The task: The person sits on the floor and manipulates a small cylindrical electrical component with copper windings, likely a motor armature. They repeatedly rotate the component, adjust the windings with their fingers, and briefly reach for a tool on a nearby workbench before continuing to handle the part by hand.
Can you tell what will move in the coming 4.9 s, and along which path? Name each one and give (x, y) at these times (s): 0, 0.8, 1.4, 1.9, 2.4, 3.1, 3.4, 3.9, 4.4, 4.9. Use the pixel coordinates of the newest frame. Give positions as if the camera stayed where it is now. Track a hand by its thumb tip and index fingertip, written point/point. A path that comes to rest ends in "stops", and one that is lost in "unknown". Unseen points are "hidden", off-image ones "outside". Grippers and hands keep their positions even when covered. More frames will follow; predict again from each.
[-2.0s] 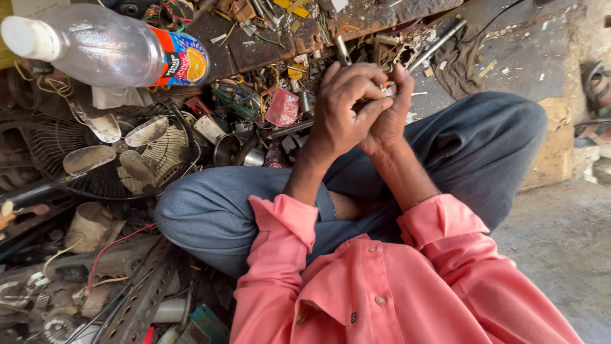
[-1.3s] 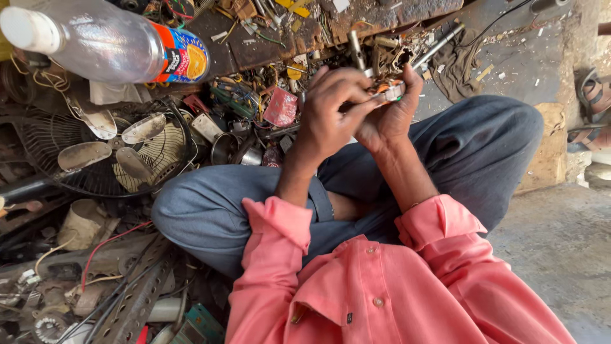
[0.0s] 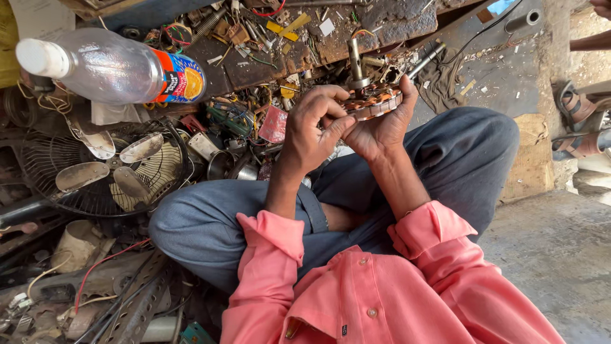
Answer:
copper-wound fan motor stator with metal shaft: (368, 101) (367, 103) (356, 113) (367, 106) (364, 109) (374, 116) (385, 108) (376, 111) (373, 116) (384, 109)
left hand: (344, 121)/(334, 117) (336, 112)/(327, 110) (345, 99)/(335, 99) (376, 118)/(366, 114) (362, 115)/(353, 113) (363, 128)/(351, 123) (369, 139)/(355, 131) (384, 124)/(370, 122) (378, 126)/(364, 122) (390, 121)/(378, 116)
right hand: (411, 78)/(356, 78) (415, 79)/(346, 82) (382, 83)/(349, 86) (389, 84)/(370, 94) (389, 90)/(368, 87) (412, 95)/(377, 88) (437, 93)/(403, 72) (399, 92)/(377, 83) (403, 96)/(381, 92) (402, 88)/(381, 88)

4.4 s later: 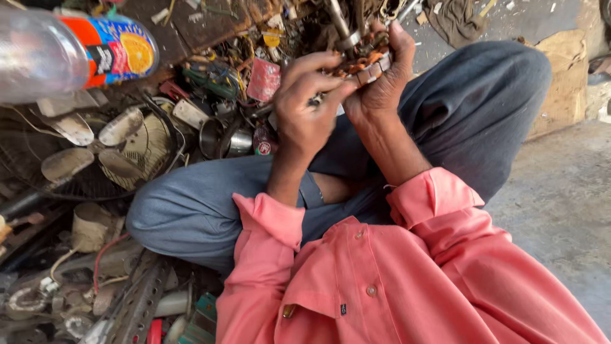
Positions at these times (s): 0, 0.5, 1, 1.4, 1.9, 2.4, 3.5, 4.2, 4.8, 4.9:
copper-wound fan motor stator with metal shaft: (359, 65) (373, 54) (369, 55) (383, 49) (377, 61) (369, 59) (366, 60) (362, 60) stops
left hand: (364, 78)/(346, 76) (378, 71)/(361, 68) (362, 68)/(345, 69) (370, 71)/(350, 68) (369, 71)/(349, 71) (319, 62)/(302, 58) (356, 75)/(335, 73) (351, 78)/(332, 75) stops
right hand: (396, 33)/(370, 29) (396, 21)/(370, 24) (412, 17)/(384, 22) (430, 5)/outside (415, 18)/(376, 8) (431, 12)/(347, 18) (412, 21)/(365, 13) (396, 20)/(348, 10) (394, 19)/(349, 11) (392, 17)/(348, 15)

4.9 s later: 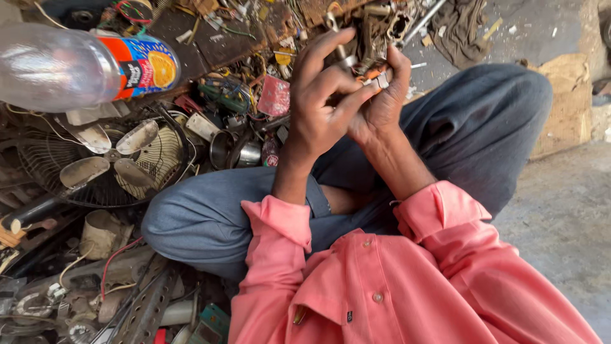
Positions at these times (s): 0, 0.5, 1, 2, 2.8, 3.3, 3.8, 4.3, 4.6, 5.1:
copper-wound fan motor stator with metal shaft: (368, 76) (366, 77) (370, 77) (367, 74) (345, 69) (357, 62) (358, 96) (353, 75) (349, 77) (365, 80)
left hand: (360, 96)/(340, 94) (363, 87)/(341, 91) (364, 92)/(345, 93) (356, 89)/(341, 88) (305, 83)/(294, 67) (492, 136)/(480, 126) unknown
right hand: (399, 41)/(358, 39) (404, 46)/(361, 36) (398, 42)/(360, 37) (403, 35)/(371, 48) (382, 33)/(347, 40) (396, 21)/(367, 30) (382, 31)/(363, 63) (378, 13)/(338, 32) (374, 41)/(329, 56) (395, 41)/(362, 43)

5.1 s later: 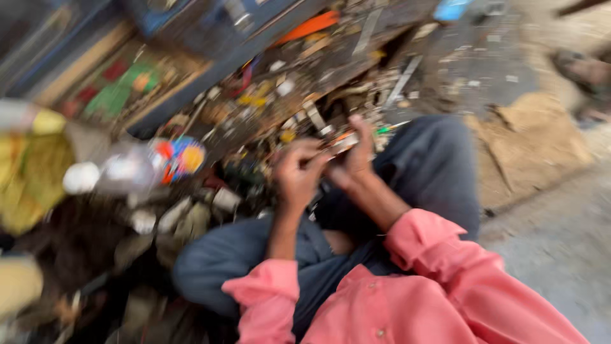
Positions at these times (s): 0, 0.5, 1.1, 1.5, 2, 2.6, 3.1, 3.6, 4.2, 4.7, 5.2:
copper-wound fan motor stator with metal shaft: (336, 145) (337, 145) (338, 140) (337, 141) (343, 142) (339, 148) (343, 145) (328, 152) (326, 155) (330, 154) (332, 142)
left hand: (327, 152)/(317, 153) (334, 153)/(322, 154) (339, 154)/(325, 155) (319, 159)/(308, 158) (337, 155)/(323, 156) (323, 165)/(311, 163) (337, 162)/(322, 163) (302, 148)/(302, 149) (301, 158)/(297, 155) (322, 150)/(316, 147) (330, 151)/(323, 151)
right hand: (353, 115)/(331, 120) (353, 118)/(329, 121) (358, 115)/(340, 124) (370, 111)/(323, 115) (367, 113)/(331, 116) (367, 117)/(324, 121) (369, 113)/(332, 119) (346, 111)/(310, 121) (347, 127)/(322, 138) (346, 129)/(334, 141) (344, 121)/(333, 133)

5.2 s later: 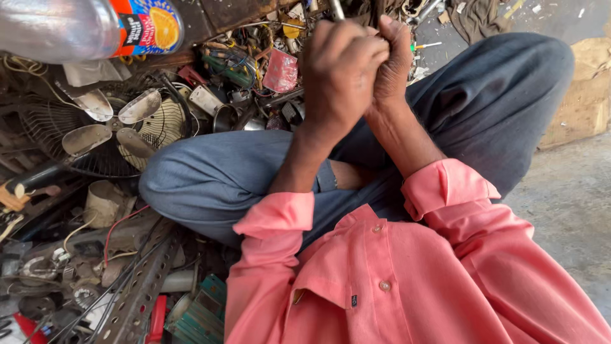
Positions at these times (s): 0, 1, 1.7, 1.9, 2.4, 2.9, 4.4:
copper-wound fan motor stator with metal shaft: (374, 40) (379, 47) (332, 68) (336, 57) (345, 48) (346, 51) (360, 51)
left hand: (373, 53)/(366, 50) (374, 50)/(368, 46) (289, 42)/(286, 41) (308, 42)/(301, 40) (346, 43)/(341, 40) (346, 53)/(341, 48) (354, 53)/(350, 47)
right hand: (396, 13)/(374, 28) (395, 18)/(382, 31) (373, 29)/(329, 35) (367, 26)/(326, 34) (360, 23)/(340, 31) (360, 20)/(347, 39) (381, 26)/(352, 35)

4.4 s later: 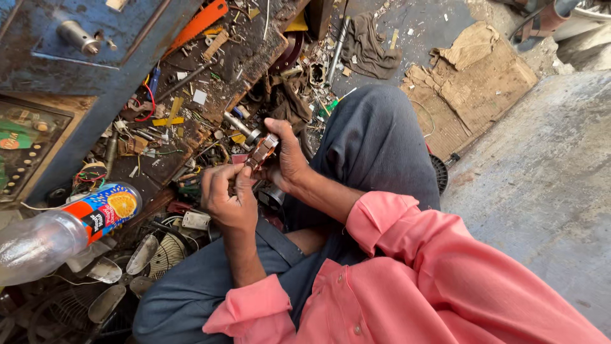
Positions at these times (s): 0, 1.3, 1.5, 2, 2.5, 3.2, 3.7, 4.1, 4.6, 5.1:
copper-wound fan motor stator with metal shaft: (261, 152) (268, 147) (266, 146) (267, 144) (267, 142) (273, 136) (274, 135) (271, 133) (271, 133) (265, 142)
left hand: (250, 160)/(244, 159) (256, 156)/(251, 156) (258, 154)/(252, 156) (254, 154)/(249, 157) (254, 152)/(248, 153) (256, 150)/(250, 149) (264, 148)/(255, 147) (242, 161)/(235, 161) (252, 151)/(242, 150) (217, 150)/(213, 145)
right hand: (271, 126)/(257, 140) (279, 119)/(275, 135) (274, 113)/(273, 131) (275, 114)/(269, 127) (276, 116)/(269, 132) (285, 101)/(259, 112) (286, 101)/(259, 113) (300, 91)/(249, 119) (294, 89)/(256, 114) (281, 92)/(228, 127)

